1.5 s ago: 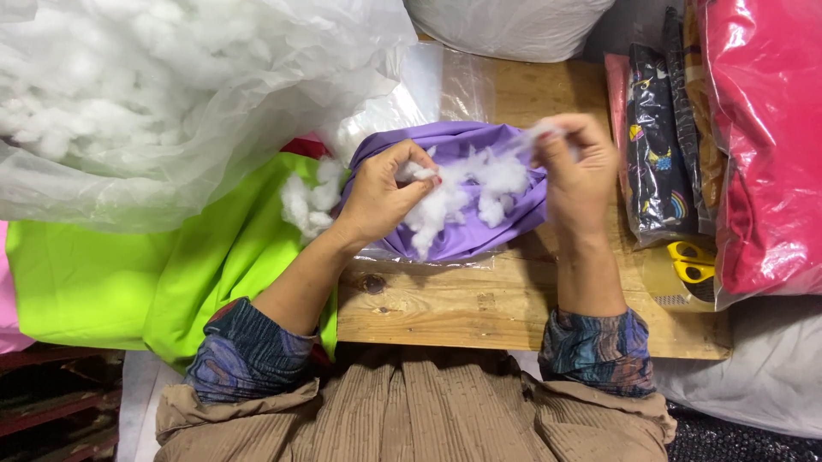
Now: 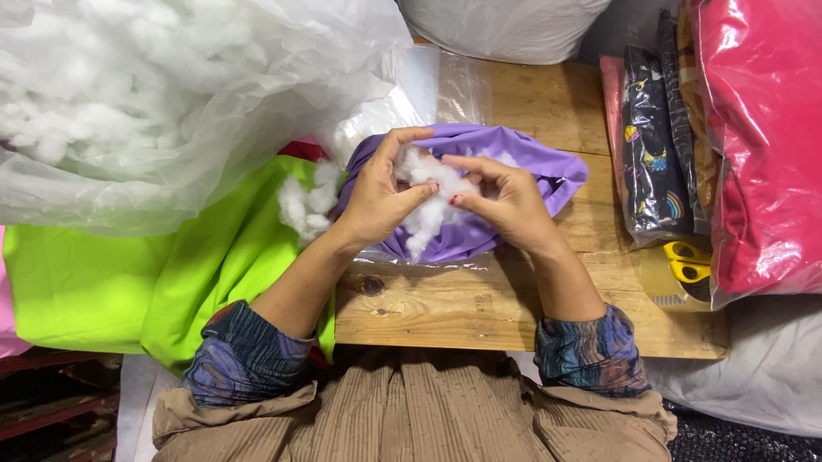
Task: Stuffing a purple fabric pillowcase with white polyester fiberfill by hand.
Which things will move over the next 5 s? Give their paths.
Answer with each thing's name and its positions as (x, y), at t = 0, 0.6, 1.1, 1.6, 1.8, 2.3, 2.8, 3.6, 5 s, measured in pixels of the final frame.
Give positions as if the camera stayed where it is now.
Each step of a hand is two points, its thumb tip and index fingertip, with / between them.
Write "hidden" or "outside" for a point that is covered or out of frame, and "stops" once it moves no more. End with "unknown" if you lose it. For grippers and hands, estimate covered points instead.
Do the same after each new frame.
white fiberfill clump: (432, 196) (454, 176) (441, 177) (434, 196) stops
left hand: (436, 187)/(429, 127) (439, 193)/(424, 116) (454, 199)/(448, 145) (429, 166)/(438, 154) (441, 172)/(438, 144) (443, 186)/(441, 176) (427, 168)/(429, 171) (421, 156)/(420, 138) (436, 185)/(422, 159)
right hand: (448, 206)/(448, 162) (481, 159)/(489, 162) (445, 183)/(454, 183) (510, 146)/(505, 162) (508, 150)/(503, 165) (445, 186)/(451, 190) (542, 137)/(540, 142) (488, 159)/(492, 139) (543, 154)/(553, 147)

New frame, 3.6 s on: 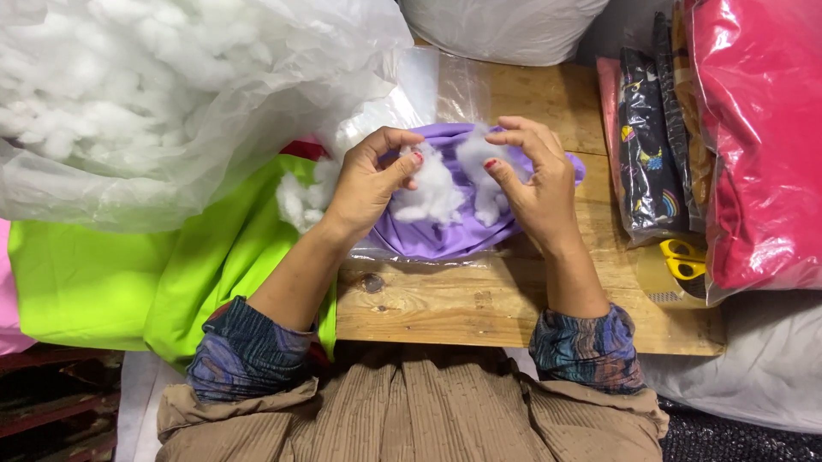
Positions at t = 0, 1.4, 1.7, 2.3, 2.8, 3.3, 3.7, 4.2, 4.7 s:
white fiberfill clump: (429, 189) (439, 190) (433, 186) (444, 177) (438, 186) (435, 192) (439, 181) (443, 183) (436, 189)
left hand: (421, 155)/(420, 137) (436, 183)/(422, 157) (427, 179)/(424, 156) (442, 189)/(441, 161) (439, 188)/(435, 174) (414, 164)/(408, 152) (445, 216)/(437, 192) (406, 170)/(425, 157) (419, 211)/(429, 184)
right hand: (487, 157)/(491, 138) (541, 152)/(551, 145) (478, 184)/(488, 176) (451, 179)/(456, 179) (459, 184)/(461, 183) (562, 132)/(581, 131) (461, 202)/(453, 173) (489, 185)/(485, 146) (460, 210)/(449, 201)

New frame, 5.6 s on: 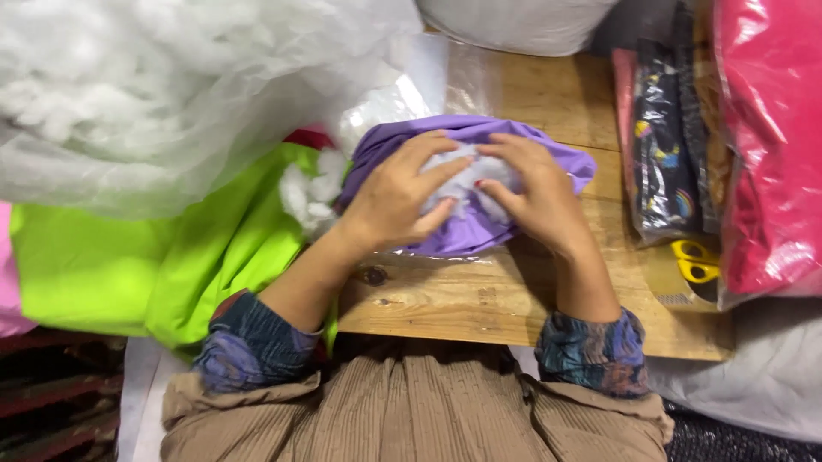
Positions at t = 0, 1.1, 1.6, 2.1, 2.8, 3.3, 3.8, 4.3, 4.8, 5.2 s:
white fiberfill clump: (460, 177) (452, 195) stops
small white fiberfill tuft: hidden (382, 147) (476, 153) (470, 163) (464, 165) (464, 172) (467, 172) (487, 151) (455, 175) hidden
left hand: (451, 198)/(467, 161) (314, 175)/(307, 135) (463, 171)/(464, 142) (457, 178)/(454, 170) (445, 169)/(438, 158) (461, 181)/(457, 160) (457, 174)/(457, 159) (447, 159)/(444, 150) (451, 183)/(458, 147) (425, 169)/(435, 123)
right hand: (481, 185)/(479, 149) (382, 159)/(370, 136) (476, 165)/(486, 151) (487, 156)/(491, 142) (484, 167)/(493, 147) (476, 172)/(481, 156) (483, 167)/(488, 155) (537, 135)/(549, 129) (468, 182)/(475, 168) (509, 157)/(516, 139)

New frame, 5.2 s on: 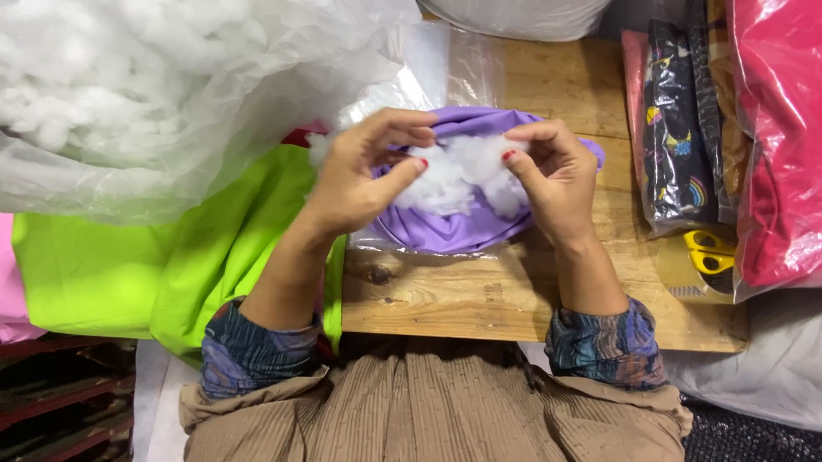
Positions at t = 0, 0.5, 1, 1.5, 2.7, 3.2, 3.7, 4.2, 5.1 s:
white fiberfill clump: (320, 151) (320, 151) (381, 116) (456, 154) (452, 149) (433, 142) (417, 122) (443, 143) (443, 149)
left hand: (422, 164)/(431, 116) (305, 198)/(294, 157) (357, 148)/(365, 93) (472, 185)/(475, 124) (462, 170)/(448, 143) (445, 159)/(426, 146) (421, 137)/(402, 123) (440, 160)/(421, 149) (456, 164)/(434, 137)
right hand: (509, 148)/(516, 129) (406, 163)/(400, 145) (414, 130)/(408, 77) (470, 167)/(468, 144) (472, 165)/(490, 129) (441, 198)/(469, 137) (547, 112)/(578, 92) (455, 167)/(481, 118) (462, 170)/(473, 164)

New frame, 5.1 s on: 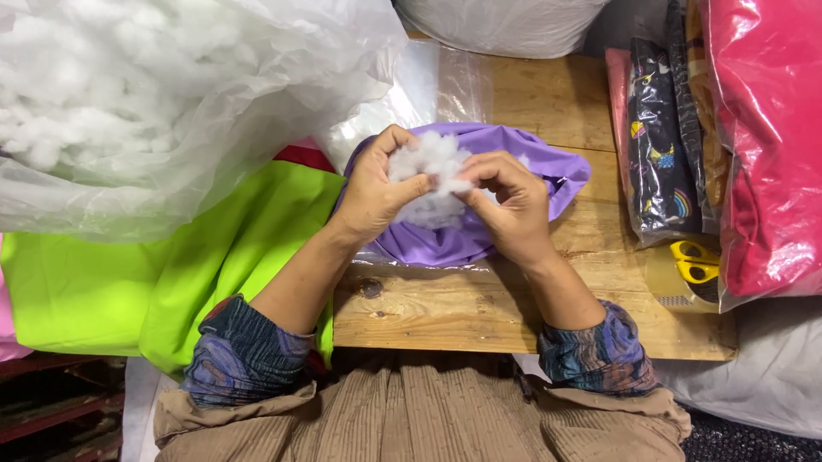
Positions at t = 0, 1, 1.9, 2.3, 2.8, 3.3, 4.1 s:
white fiberfill clump: (430, 167) (434, 162) (437, 161) (437, 171) (437, 165) (442, 164) (467, 171)
left hand: (443, 181)/(422, 155) (433, 173)/(413, 152) (428, 165)/(419, 143) (435, 173)/(428, 154) (434, 163)/(415, 147) (435, 152)/(432, 153) (446, 184)/(439, 173)
right hand: (449, 187)/(460, 181) (478, 182)/(492, 139) (484, 175)/(495, 168) (450, 191)/(458, 188) (476, 190)/(498, 178) (467, 180)/(476, 172) (492, 172)/(512, 164)

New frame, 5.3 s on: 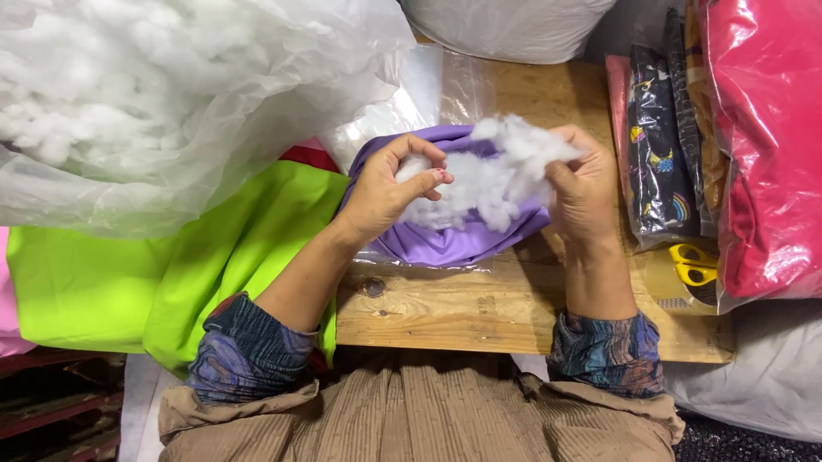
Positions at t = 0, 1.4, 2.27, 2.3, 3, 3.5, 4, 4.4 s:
white fiberfill clump: (501, 157) (449, 192) (462, 174) (463, 173) (460, 177) (462, 180) (453, 193) (459, 187)
left hand: (445, 172)/(445, 152) (429, 207)/(446, 184) (449, 197)/(442, 130) (452, 191)/(446, 138) (449, 182)/(448, 178) (429, 158)/(425, 147) (425, 198)/(428, 196) (444, 194)/(448, 184)
right hand: (532, 159)/(540, 145) (470, 205)/(461, 195) (469, 182)/(477, 177) (473, 179)/(482, 175) (470, 173)/(475, 170) (566, 124)/(581, 118) (479, 211)/(465, 193) (456, 207)/(449, 183)

